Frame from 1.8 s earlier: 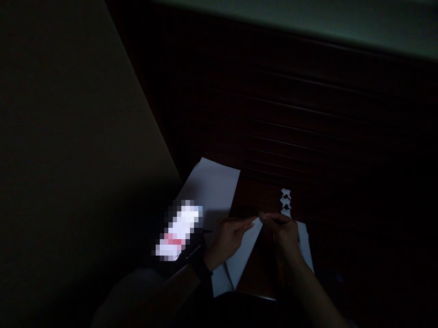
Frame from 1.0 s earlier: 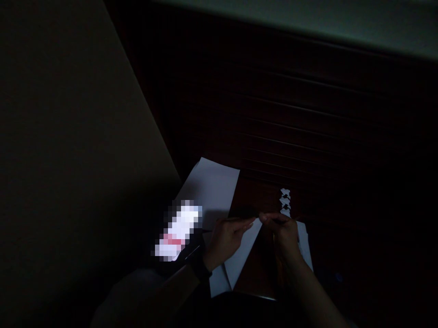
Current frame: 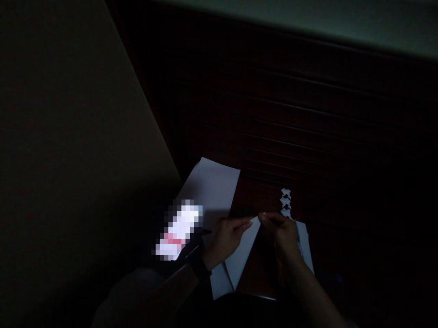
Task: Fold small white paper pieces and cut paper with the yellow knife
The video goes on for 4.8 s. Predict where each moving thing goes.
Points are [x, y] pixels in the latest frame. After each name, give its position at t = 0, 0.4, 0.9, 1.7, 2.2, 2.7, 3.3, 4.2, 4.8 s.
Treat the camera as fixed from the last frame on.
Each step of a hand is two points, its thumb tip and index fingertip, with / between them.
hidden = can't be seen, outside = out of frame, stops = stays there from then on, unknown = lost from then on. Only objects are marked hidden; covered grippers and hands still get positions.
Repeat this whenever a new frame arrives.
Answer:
folded white paper sheet: [234, 256] [235, 256] [238, 258] [237, 261] [234, 261] [235, 260] [237, 257] [243, 252] [248, 263]
left hand: [251, 223]/[256, 217] [250, 222]/[255, 216] [251, 222]/[255, 220] [252, 223]/[253, 225] [252, 224]/[253, 227] [251, 223]/[253, 225] [250, 221]/[253, 215] stops
right hand: [261, 217]/[260, 216] [259, 219]/[257, 219] [259, 218]/[256, 220] [260, 217]/[259, 218] [262, 217]/[263, 219] [259, 219]/[259, 223] [258, 220]/[256, 225] [260, 217]/[259, 222] [265, 221]/[262, 228]

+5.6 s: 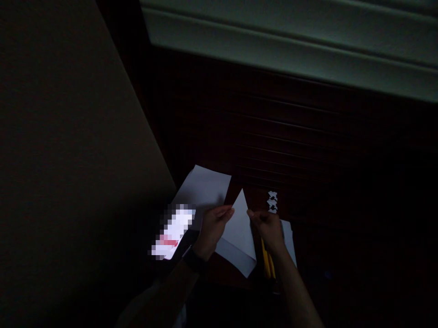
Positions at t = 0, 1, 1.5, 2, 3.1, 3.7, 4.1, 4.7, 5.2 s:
folded white paper sheet: [237, 237] [240, 222] [239, 222] [238, 222] [232, 222] [230, 220] [228, 220] [225, 226] [224, 225]
left hand: [235, 211]/[235, 208] [235, 208]/[235, 212] [234, 208]/[234, 211] [232, 207]/[233, 210] [233, 201]/[234, 207] [228, 198]/[230, 206] [228, 198]/[230, 204] [225, 195]/[230, 200] [223, 194]/[228, 196]
right hand: [251, 212]/[249, 219] [249, 200]/[249, 210] [249, 202]/[248, 212] [248, 202]/[248, 211] [240, 207]/[241, 216] [239, 206]/[240, 216] [239, 210]/[241, 220] [238, 214]/[240, 224] [240, 216]/[244, 227]

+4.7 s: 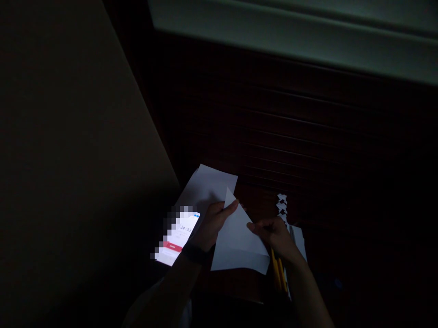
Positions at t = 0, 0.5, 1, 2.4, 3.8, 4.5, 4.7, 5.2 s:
folded white paper sheet: [237, 240] [236, 238] [234, 242] [238, 238] [261, 260] [257, 268] [263, 268] [268, 255]
left hand: [238, 203]/[242, 207] [234, 201]/[240, 203] [232, 201]/[237, 203] [234, 201]/[238, 204] [242, 219]/[241, 222] [247, 251]/[249, 256] [243, 249]/[246, 254] [240, 214]/[243, 213]
right hand: [252, 225]/[253, 236] [255, 228]/[258, 241] [257, 236]/[263, 248] [255, 227]/[252, 231] [262, 238]/[262, 244] [261, 252]/[263, 257] [266, 250]/[268, 256] [273, 240]/[278, 249]

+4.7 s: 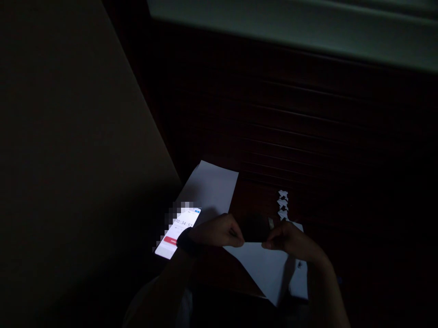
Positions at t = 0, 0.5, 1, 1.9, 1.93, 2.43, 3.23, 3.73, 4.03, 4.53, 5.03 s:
folded white paper sheet: [264, 263] [269, 250] [260, 254] [249, 237] [249, 236] [249, 248] [261, 191] [281, 187] [255, 212] [265, 228] [266, 237]
left hand: [243, 244]/[247, 249] [240, 209]/[244, 208] [252, 237]/[252, 239] [235, 223]/[235, 225] [235, 223]/[235, 225] [249, 239]/[247, 237] [248, 205]/[252, 208] [250, 226]/[249, 222] [236, 196]/[236, 199] [245, 215]/[246, 216] [245, 223]/[246, 226]
right hand: [267, 245]/[269, 251] [274, 235]/[279, 245] [258, 237]/[254, 242] [276, 226]/[271, 216] [275, 225]/[270, 211] [260, 232]/[261, 241] [270, 205]/[269, 210] [292, 200]/[289, 207] [271, 211]/[271, 222] [272, 220]/[268, 214] [271, 229]/[266, 218]

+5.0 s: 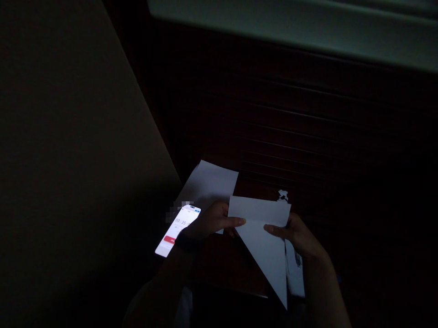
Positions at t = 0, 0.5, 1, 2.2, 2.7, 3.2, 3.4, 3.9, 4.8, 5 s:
folded white paper sheet: [265, 236] [265, 240] [265, 240] [251, 220] [262, 228] [261, 227] [260, 226] [263, 227] [266, 223] [263, 227]
left hand: [244, 222]/[245, 225] [244, 221]/[247, 223] [237, 216]/[243, 212] [246, 207]/[247, 205] [246, 211]/[248, 204] [245, 210]/[249, 203] [241, 207]/[245, 203] [237, 205]/[232, 209] [236, 203]/[240, 200] [241, 208]/[247, 202]
right hand: [270, 228]/[265, 217] [273, 227]/[267, 219] [276, 227]/[269, 222] [262, 214]/[257, 212] [265, 215]/[266, 211] [266, 213]/[264, 209] [270, 213]/[268, 207] [277, 213]/[277, 210] [277, 210]/[276, 206] [272, 212]/[271, 209]

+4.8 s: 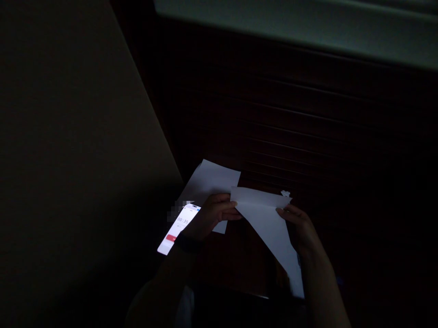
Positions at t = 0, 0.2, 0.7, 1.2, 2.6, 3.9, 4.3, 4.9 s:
folded white paper sheet: [268, 224] [265, 227] [273, 225] [271, 219] [264, 213] [256, 232] [255, 223] [256, 216]
left hand: [238, 203]/[243, 200] [244, 208]/[249, 202] [240, 205]/[244, 203] [240, 204]/[243, 203] [232, 200]/[239, 195] [260, 232]/[265, 221] [261, 224]/[259, 218] [256, 221]/[258, 220]
right hand: [280, 211]/[278, 206] [275, 212]/[274, 210] [279, 211]/[275, 206] [279, 212]/[276, 207] [280, 210]/[279, 204] [266, 223]/[259, 216] [268, 213]/[263, 211] [261, 219]/[258, 216]

